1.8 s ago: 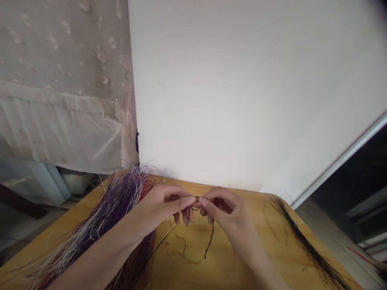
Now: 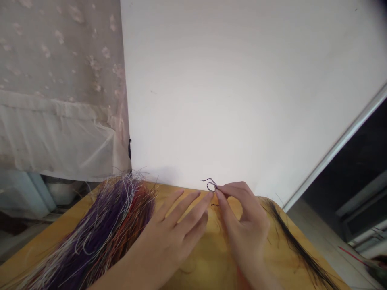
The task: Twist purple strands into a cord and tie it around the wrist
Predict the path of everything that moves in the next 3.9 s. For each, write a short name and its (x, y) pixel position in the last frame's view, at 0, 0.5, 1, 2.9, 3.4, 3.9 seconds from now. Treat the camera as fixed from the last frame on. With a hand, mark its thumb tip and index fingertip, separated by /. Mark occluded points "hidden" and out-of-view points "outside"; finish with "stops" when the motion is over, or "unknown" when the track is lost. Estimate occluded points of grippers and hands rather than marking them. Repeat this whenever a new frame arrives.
twisted purple cord: (211, 186) (205, 191) (201, 199) (187, 223) (188, 230) (203, 272)
left hand: (194, 223)/(207, 213) (186, 216)/(201, 206) (188, 224)/(208, 217) (208, 242)/(221, 208) unknown
right hand: (219, 194)/(215, 192) (211, 200)/(207, 198) (207, 202)/(206, 189) (188, 236)/(189, 213) (194, 255)/(183, 217) outside/(194, 279)

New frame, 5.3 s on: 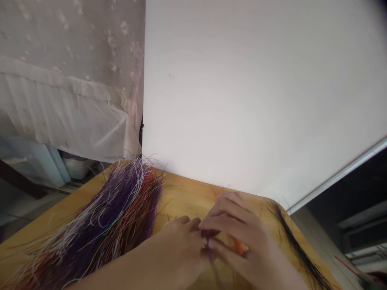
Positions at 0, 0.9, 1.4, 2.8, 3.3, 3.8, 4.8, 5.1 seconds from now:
twisted purple cord: (207, 243) (216, 257) (219, 262) (197, 219) (197, 214) (202, 229) (192, 222) (186, 211)
left hand: (207, 255)/(208, 253) (232, 285)/(253, 271) outside/(268, 283) (207, 242)/(208, 235) (201, 212)/(217, 200) (205, 235)/(212, 228) (200, 224)/(228, 215) (201, 221)/(222, 199)
right hand: (204, 234)/(200, 236) (206, 239)/(220, 244) (199, 229)/(198, 234) (207, 233)/(197, 247) unknown

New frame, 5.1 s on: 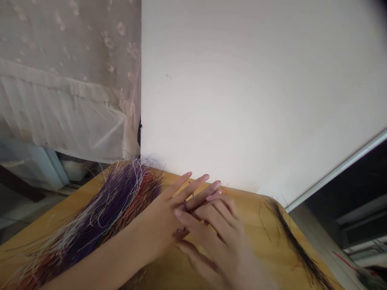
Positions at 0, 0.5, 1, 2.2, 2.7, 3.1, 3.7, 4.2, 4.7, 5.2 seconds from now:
twisted purple cord: (184, 209) (191, 215) (184, 203) (180, 192) (174, 196) (184, 201) (184, 207) (188, 204) (181, 203) (173, 196)
left hand: (199, 219)/(220, 197) (199, 211)/(222, 197) (199, 223)/(221, 188) (198, 218)/(213, 171) (169, 176)/(209, 155) (186, 204)/(208, 162) (194, 208)/(226, 164) (182, 205)/(194, 164) (186, 201)/(206, 171) unknown
right hand: (184, 233)/(179, 219) (182, 249)/(177, 259) (238, 187)/(227, 190) (203, 213)/(198, 221) (214, 232)/(205, 217) (185, 252)/(183, 240) (214, 231)/(203, 225) (211, 233)/(205, 216) (195, 234)/(184, 223) (196, 227)/(191, 232)

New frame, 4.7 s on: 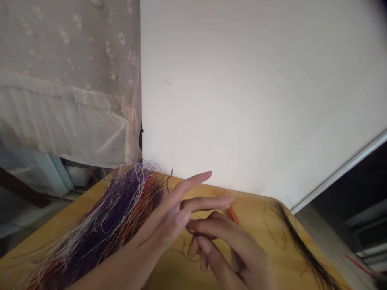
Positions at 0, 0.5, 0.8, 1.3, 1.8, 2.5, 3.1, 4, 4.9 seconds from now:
twisted purple cord: (183, 207) (175, 200) (178, 198) (182, 195) (192, 207) (197, 223) (181, 204) (192, 234) (214, 205)
right hand: (197, 239)/(186, 228) (198, 232)/(193, 237) (197, 222)/(194, 233) (212, 202)/(206, 191) (188, 234)/(181, 242) (202, 227)/(198, 222) (208, 210)/(200, 196) (194, 236)/(179, 229) (210, 188)/(203, 187)

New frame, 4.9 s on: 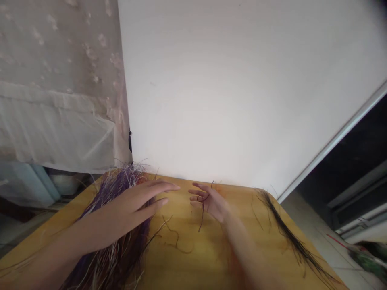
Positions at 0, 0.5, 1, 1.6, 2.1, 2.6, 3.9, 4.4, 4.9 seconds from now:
twisted purple cord: (204, 200) (202, 198) (195, 194) (197, 214) (194, 217) (191, 221) (191, 203) (193, 212) (182, 211)
left hand: (164, 199)/(177, 187) (200, 218)/(205, 226) (192, 206)/(195, 216) (194, 224)/(203, 233) (186, 223)/(194, 221) (189, 222)/(196, 230) (184, 224)/(199, 222) (175, 224)/(190, 216) (176, 205)/(182, 207)
right hand: (199, 184)/(193, 184) (213, 179)/(192, 176) (197, 206)/(196, 186) (202, 220)/(207, 213) (199, 220)/(202, 210) (197, 225)/(201, 220) (192, 219)/(188, 218) (191, 214)/(189, 219) (185, 210)/(185, 213)

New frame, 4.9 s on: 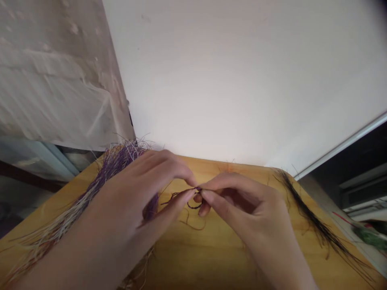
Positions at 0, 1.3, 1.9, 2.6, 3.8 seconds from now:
twisted purple cord: (197, 193) (201, 183) (205, 188) (208, 184) (203, 194)
left hand: (188, 185)/(196, 187) (190, 196)/(194, 184) (202, 186)/(206, 193) (208, 183)/(212, 199) (187, 193)/(196, 185)
right hand: (201, 191)/(200, 195) (204, 187)/(203, 187) (208, 190)/(209, 193) (213, 181)/(211, 192) (206, 189)/(205, 197)

